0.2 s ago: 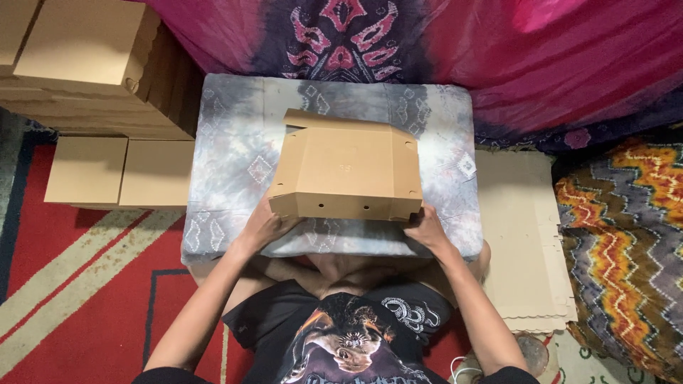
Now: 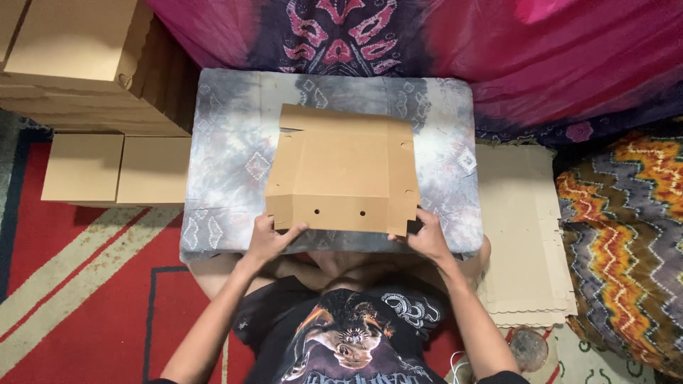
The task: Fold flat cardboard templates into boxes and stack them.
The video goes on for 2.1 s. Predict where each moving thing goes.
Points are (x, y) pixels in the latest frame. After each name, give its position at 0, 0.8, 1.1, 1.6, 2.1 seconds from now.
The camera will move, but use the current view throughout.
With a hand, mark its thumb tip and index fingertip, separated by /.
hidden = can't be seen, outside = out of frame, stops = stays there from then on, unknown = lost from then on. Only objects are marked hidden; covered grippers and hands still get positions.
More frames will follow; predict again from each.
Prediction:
brown cardboard box template: (344, 171) (337, 165) (337, 166) (337, 170) (339, 185)
left hand: (307, 228)/(299, 222) (326, 231)/(312, 201) (331, 229)/(314, 195) (314, 227)/(276, 187) (300, 226)/(287, 204)
right hand: (385, 238)/(395, 221) (361, 231)/(372, 204) (353, 229)/(370, 196) (369, 238)/(400, 196) (390, 228)/(423, 197)

